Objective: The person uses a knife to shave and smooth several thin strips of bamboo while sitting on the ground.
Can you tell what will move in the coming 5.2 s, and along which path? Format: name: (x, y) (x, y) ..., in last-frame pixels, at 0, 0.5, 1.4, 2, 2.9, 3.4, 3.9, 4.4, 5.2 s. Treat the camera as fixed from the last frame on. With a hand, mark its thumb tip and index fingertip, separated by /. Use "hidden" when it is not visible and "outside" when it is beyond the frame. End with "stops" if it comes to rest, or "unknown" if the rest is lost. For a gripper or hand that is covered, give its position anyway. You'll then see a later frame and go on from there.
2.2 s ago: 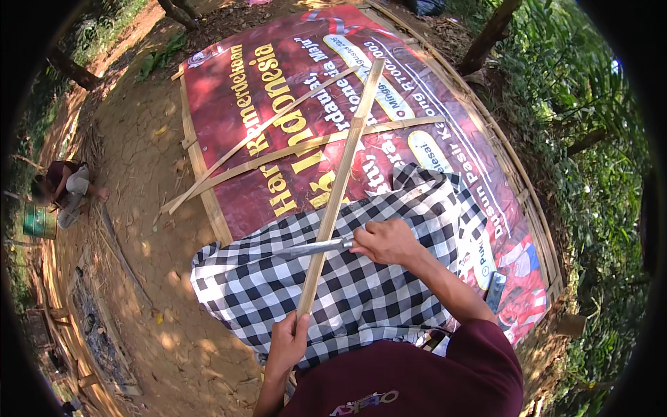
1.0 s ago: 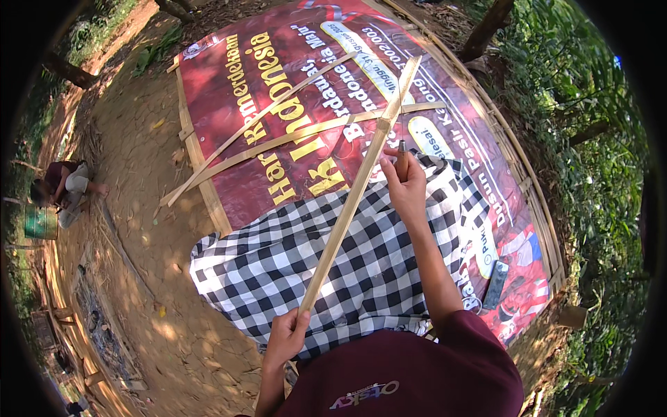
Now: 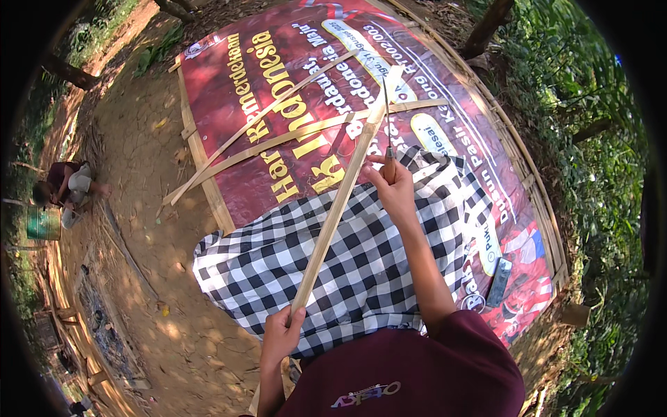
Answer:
long flat bamboo strip: (332, 220) (339, 229) (242, 256) (162, 211) (299, 140) (298, 196) (301, 202) (305, 216) (307, 222)
knife with wooden handle: (389, 136) (397, 142) (316, 179) (282, 173) (318, 45) (289, 237) (305, 226) (324, 207) (308, 256)
left hand: (303, 307)/(301, 321) (302, 311)/(295, 327) (242, 295)/(225, 303) (139, 236)/(115, 204) (313, 249)/(321, 252) (305, 269)/(309, 273) (305, 270)/(315, 278) (311, 283)/(322, 290) (311, 280)/(317, 284)
right hand: (366, 168)/(369, 162) (374, 174)/(374, 176) (325, 210)/(332, 179) (299, 203)/(315, 183) (313, 95)/(309, 104) (325, 248)/(342, 242) (331, 214)/(357, 202) (345, 233)/(361, 239) (326, 259)/(351, 243)

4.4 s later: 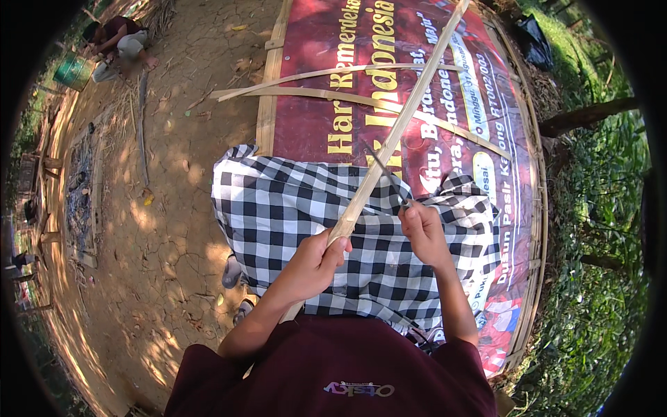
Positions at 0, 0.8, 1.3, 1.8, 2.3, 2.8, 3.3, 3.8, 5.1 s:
long flat bamboo strip: (373, 175) (367, 182) (363, 194) (372, 193) (367, 195) (377, 195) (384, 194) (360, 192) (383, 181)
knife with wooden handle: (391, 177) (345, 214) (407, 186) (339, 222) (401, 174) (365, 221) (398, 176) (401, 196) (355, 206)
left hand: (344, 239)/(348, 251) (342, 237)/(342, 243) (334, 259)/(336, 272) (346, 254)/(344, 261) (341, 258)/(341, 268) (344, 258)/(344, 269) (344, 266)/(343, 276) (329, 271)/(330, 282) (330, 264)/(327, 270)
right hand: (399, 210)/(405, 224) (362, 225)/(389, 223) (419, 205)/(436, 213) (362, 236)/(384, 237) (395, 210)/(417, 215) (386, 235)/(401, 244) (421, 181)/(437, 188) (424, 211)/(427, 220) (382, 219)/(395, 219)

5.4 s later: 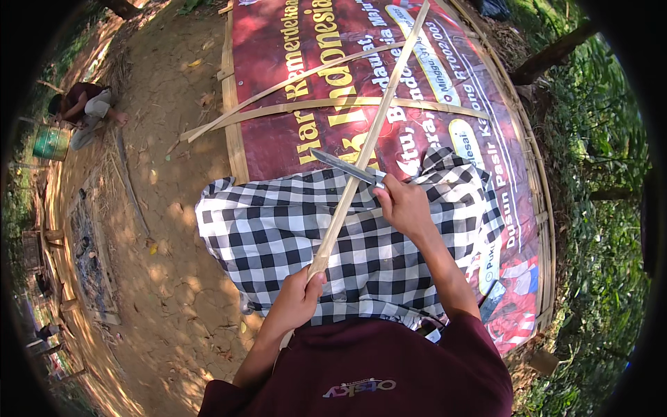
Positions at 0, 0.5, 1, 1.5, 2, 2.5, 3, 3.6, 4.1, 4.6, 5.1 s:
long flat bamboo strip: (352, 185) (360, 180) (366, 187) (359, 185) (325, 188) (330, 187) (330, 187) (315, 191) (336, 175) (372, 192) (325, 192)
knife with wooden handle: (354, 171) (332, 219) (409, 132) (374, 157) (340, 183) (356, 181) (353, 188) (335, 196) (399, 142) (411, 148) (321, 220)
left hand: (322, 273)/(323, 282) (325, 276)/(326, 286) (326, 283)/(327, 293) (319, 279)/(320, 290) (313, 266)/(314, 278) (317, 261)/(319, 273) (319, 262)/(321, 274) (312, 260)/(313, 268) (307, 273)/(307, 278) (312, 295)/(311, 288) (301, 241)/(321, 266)
right hand: (374, 191)/(388, 192) (359, 215)/(380, 211) (400, 171)/(415, 177) (398, 172)/(409, 176) (357, 203)/(374, 205) (371, 201)/(371, 225) (366, 207)/(363, 231) (345, 220)/(355, 221) (374, 169)/(375, 157) (380, 180)/(380, 193) (340, 235)/(357, 236)

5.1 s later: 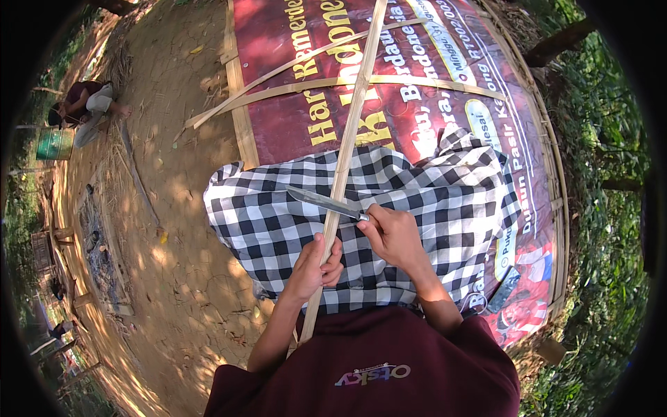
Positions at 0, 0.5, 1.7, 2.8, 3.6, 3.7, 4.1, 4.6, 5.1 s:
long flat bamboo strip: (341, 177) (354, 184) (369, 183) (382, 183) (380, 182) (380, 188) (380, 181) (382, 183) (383, 177)
knife with wooden handle: (337, 206) (333, 219) (363, 197) (381, 172) (376, 166) (378, 167) (386, 158) (380, 172) (385, 161)
left hand: (316, 229)/(337, 255) (333, 245)/(343, 268) (343, 241)/(353, 263) (348, 252)/(354, 276) stops
right hand: (357, 223)/(374, 223) (357, 227)/(385, 221) (379, 206)/(406, 208) (388, 193)/(411, 199) (389, 182)/(405, 189) (386, 191)/(402, 196) (396, 177)/(416, 182) (392, 192)/(403, 205) (399, 175)/(418, 182)

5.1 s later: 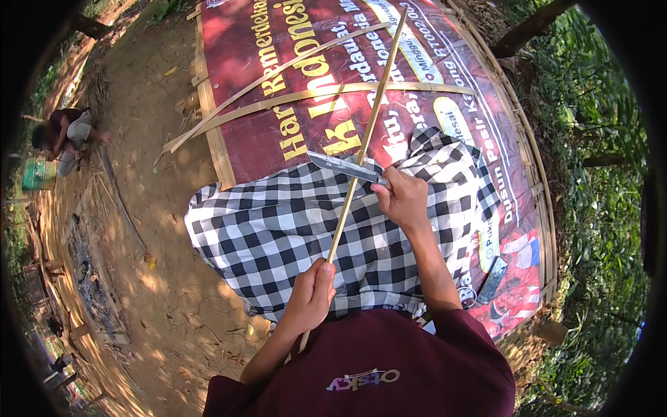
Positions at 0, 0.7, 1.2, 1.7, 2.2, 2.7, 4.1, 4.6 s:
long flat bamboo strip: (352, 188) (349, 188) (354, 187) (355, 187) (359, 187) (340, 186) (347, 199) (332, 201)
knife with wooden handle: (354, 171) (351, 168) (326, 230) (323, 237) (331, 227) (355, 193) (320, 238) (370, 201)
right hand: (369, 183)/(389, 188) (366, 179)/(386, 185) (352, 227)/(375, 222) (350, 234)/(375, 229) (351, 230)/(377, 227) (371, 203)/(392, 207) (339, 247)/(367, 242) (378, 217)/(402, 221)

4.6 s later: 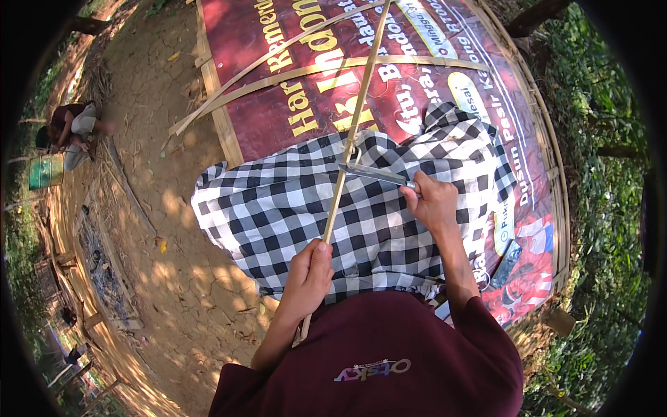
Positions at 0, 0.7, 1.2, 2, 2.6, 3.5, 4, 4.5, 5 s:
long flat bamboo strip: (342, 175) (360, 166) (351, 173) (360, 169) (356, 165) (356, 163) (371, 163) (322, 159) (356, 171)
knife with wooden handle: (382, 175) (334, 214) (367, 163) (369, 156) (343, 189) (349, 179) (431, 83) (320, 191) (350, 157)
left hand: (329, 244)/(336, 264) (336, 244)/(342, 262) (332, 243)/(335, 263) (339, 247)/(338, 261) (337, 243)/(341, 259) (335, 246)/(338, 260) (331, 277)/(335, 288) (312, 244)/(316, 260) (339, 243)/(339, 254)
right hand: (391, 192)/(416, 196) (357, 222)/(381, 222) (382, 182)/(407, 186) (384, 168)/(406, 173) (367, 198)/(390, 205) (368, 194)/(388, 201) (438, 110)/(442, 129) (349, 203)/(367, 203) (370, 167)/(391, 175)

